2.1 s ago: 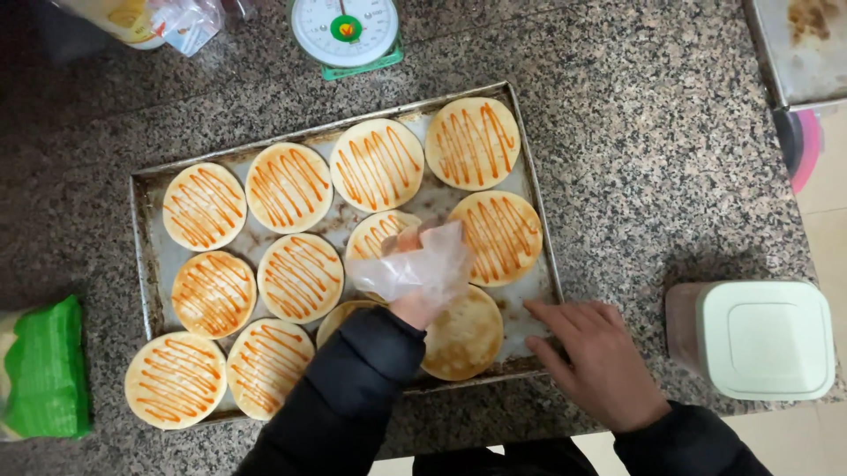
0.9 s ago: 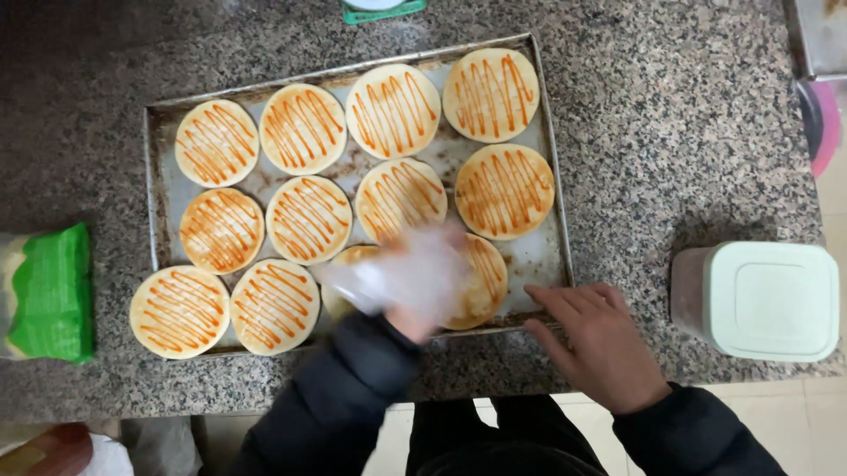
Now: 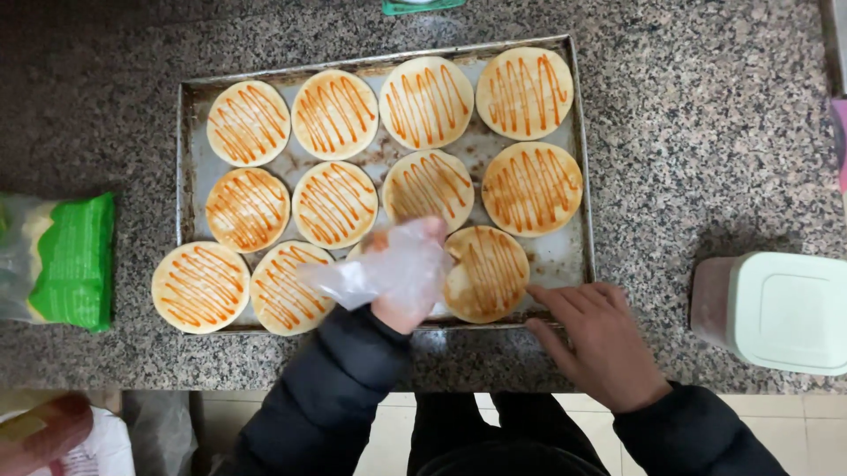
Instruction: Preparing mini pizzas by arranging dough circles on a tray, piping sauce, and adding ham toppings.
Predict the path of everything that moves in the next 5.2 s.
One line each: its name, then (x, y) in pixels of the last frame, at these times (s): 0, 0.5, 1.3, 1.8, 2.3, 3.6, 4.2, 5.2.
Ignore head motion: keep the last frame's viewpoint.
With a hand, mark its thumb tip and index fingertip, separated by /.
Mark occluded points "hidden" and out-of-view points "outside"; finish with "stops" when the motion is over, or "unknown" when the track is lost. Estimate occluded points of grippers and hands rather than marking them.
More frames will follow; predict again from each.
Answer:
piping bag of red sauce: (390, 264) (414, 299) (317, 275) (336, 271) (344, 289) (297, 311) (247, 314) (269, 272)
left hand: (374, 259)/(411, 251) (387, 273)/(408, 278) (343, 226)/(368, 262) (308, 256)/(354, 233) (311, 282)/(346, 262) (278, 308)/(301, 294) (220, 273)/(273, 309) (198, 225)/(238, 258)
right hand: (527, 326)/(526, 289) (514, 326)/(513, 289) (487, 326)/(482, 289) (466, 324)/(460, 289) (449, 322)/(444, 288) (427, 322)/(421, 287) (428, 310)/(422, 278) (376, 270)/(384, 268)

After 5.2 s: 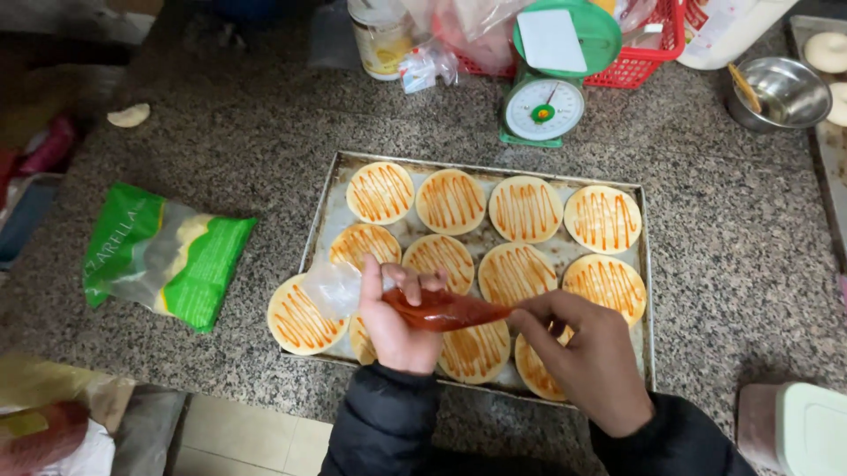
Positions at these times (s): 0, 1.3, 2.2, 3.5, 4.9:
piping bag of red sauce: (417, 304) (669, 140) (630, 98) stops
pale green container lid: (817, 431) (817, 431) (817, 431) (794, 418) (766, 353)
clear plastic ham container: (758, 423) (758, 423) (758, 423) (738, 438) (741, 417)
left hand: (369, 257)/(398, 287) (663, 185)/(614, 198) (715, 327)/(715, 327) (788, 427)/(805, 389) (758, 334)/(729, 320)
right hand: (513, 319)/(515, 319) (641, 329)/(605, 311) (623, 347)/(602, 343) (826, 416)/(821, 394) (802, 455)/(777, 440)

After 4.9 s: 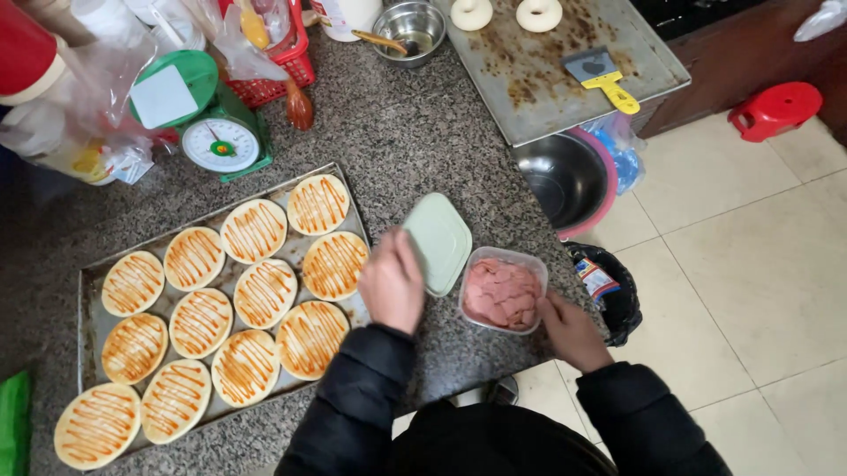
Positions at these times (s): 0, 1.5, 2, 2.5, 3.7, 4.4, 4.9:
pale green container lid: (437, 243) (437, 206) stops
clear plastic ham container: (503, 291) (474, 259) (479, 246) stops
handful of ham slices: hidden (471, 257) (464, 249) (387, 266) (383, 238) (377, 241) (368, 259)
left hand: (406, 236)/(399, 234) (454, 284)/(446, 266) (424, 276)/(420, 264) (379, 270)/(380, 266) (335, 237)/(331, 243) (337, 233)/(330, 242) (339, 246)/(338, 252)
right hand: (537, 297)/(535, 292) (462, 280)/(475, 264) (467, 237)/(465, 244) (388, 259)/(388, 268) (382, 236)/(383, 246) (376, 240)/(376, 252) (365, 258)/(365, 263)

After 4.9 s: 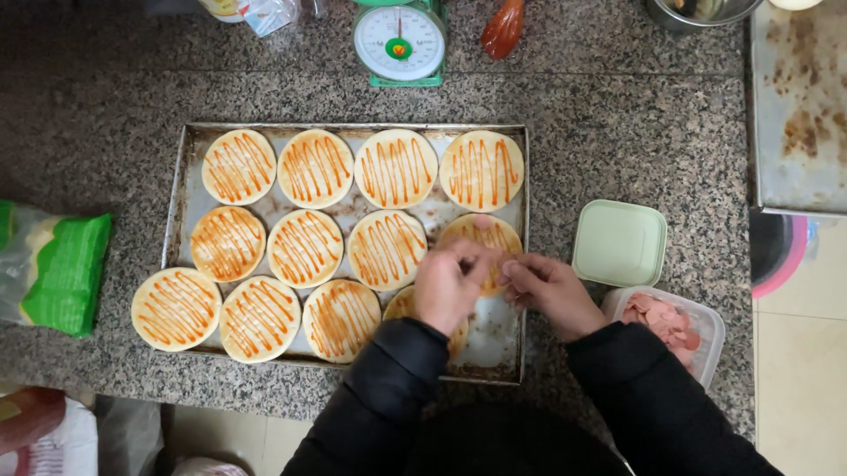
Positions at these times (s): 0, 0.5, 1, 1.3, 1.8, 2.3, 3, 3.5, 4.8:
handful of ham slices: (510, 268) (519, 268) (518, 268) (517, 270) (507, 276) (526, 273) (516, 273) (525, 293) (522, 286)
left hand: (497, 254)/(490, 256) (484, 237)/(476, 238) (480, 235)/(471, 234) (482, 233)/(472, 232) (484, 273)/(479, 272) (481, 250)/(472, 257) (507, 265)/(493, 275) (482, 270)/(474, 273) (518, 304)/(506, 298)
right hand: (509, 268)/(501, 268) (518, 268)/(509, 267) (521, 272)/(511, 267) (516, 272)/(509, 268) (509, 276)/(506, 272) (523, 272)/(516, 272) (516, 275)/(512, 270) (518, 287)/(510, 275) (528, 271)/(522, 261)

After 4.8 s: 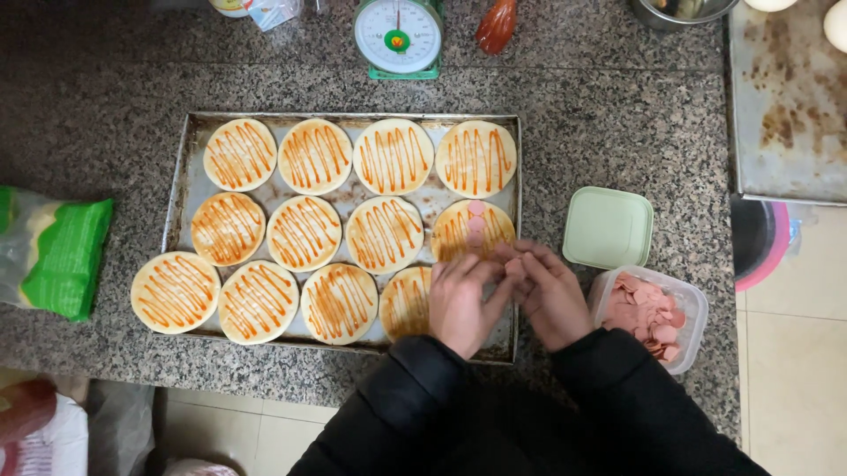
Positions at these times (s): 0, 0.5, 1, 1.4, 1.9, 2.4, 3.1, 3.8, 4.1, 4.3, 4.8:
handful of ham slices: (516, 268) (507, 285) (522, 285) (523, 277) (516, 283) (507, 278) (513, 254) (510, 248) (509, 248) (508, 246) (502, 250)
left hand: (512, 281)/(501, 276) (502, 292)/(499, 283) (454, 274)/(450, 277) (479, 273)/(471, 271) (481, 270)/(470, 271) (496, 281)/(490, 277) (443, 214)/(437, 220) (461, 204)/(450, 206) (461, 203)/(451, 203) (462, 203)/(450, 202) (493, 239)/(484, 236)
right hand: (523, 254)/(516, 244) (510, 273)/(498, 264) (529, 271)/(520, 265) (516, 275)/(516, 260) (515, 270)/(508, 265) (505, 266)/(500, 258) (515, 241)/(507, 235) (508, 250)/(501, 236) (509, 244)/(502, 237) (509, 240)/(503, 237) (497, 255)/(494, 230)

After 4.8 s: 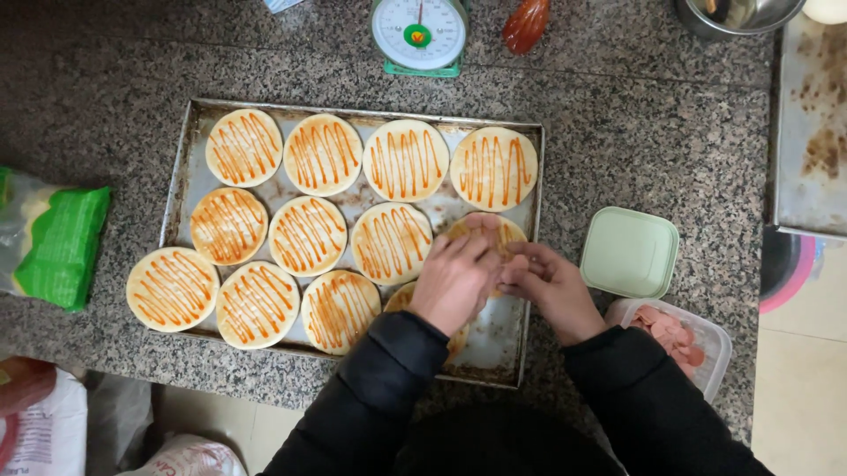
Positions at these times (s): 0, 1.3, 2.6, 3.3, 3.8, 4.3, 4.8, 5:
handful of ham slices: (513, 268) (515, 269) (511, 271) (501, 281) stops
left hand: (506, 263)/(497, 259) (469, 232)/(459, 228) (451, 242)/(440, 240) (488, 288)/(480, 285) (455, 263)/(451, 262) (449, 258)/(436, 260) (489, 287)/(486, 283) (488, 291)/(477, 300)
right hand: (508, 274)/(506, 247) (512, 273)/(508, 251) (508, 272)/(500, 257) (499, 276)/(493, 259) (493, 281)/(489, 263) (496, 278)/(495, 271) (498, 276)/(493, 282) (496, 278)/(495, 285)

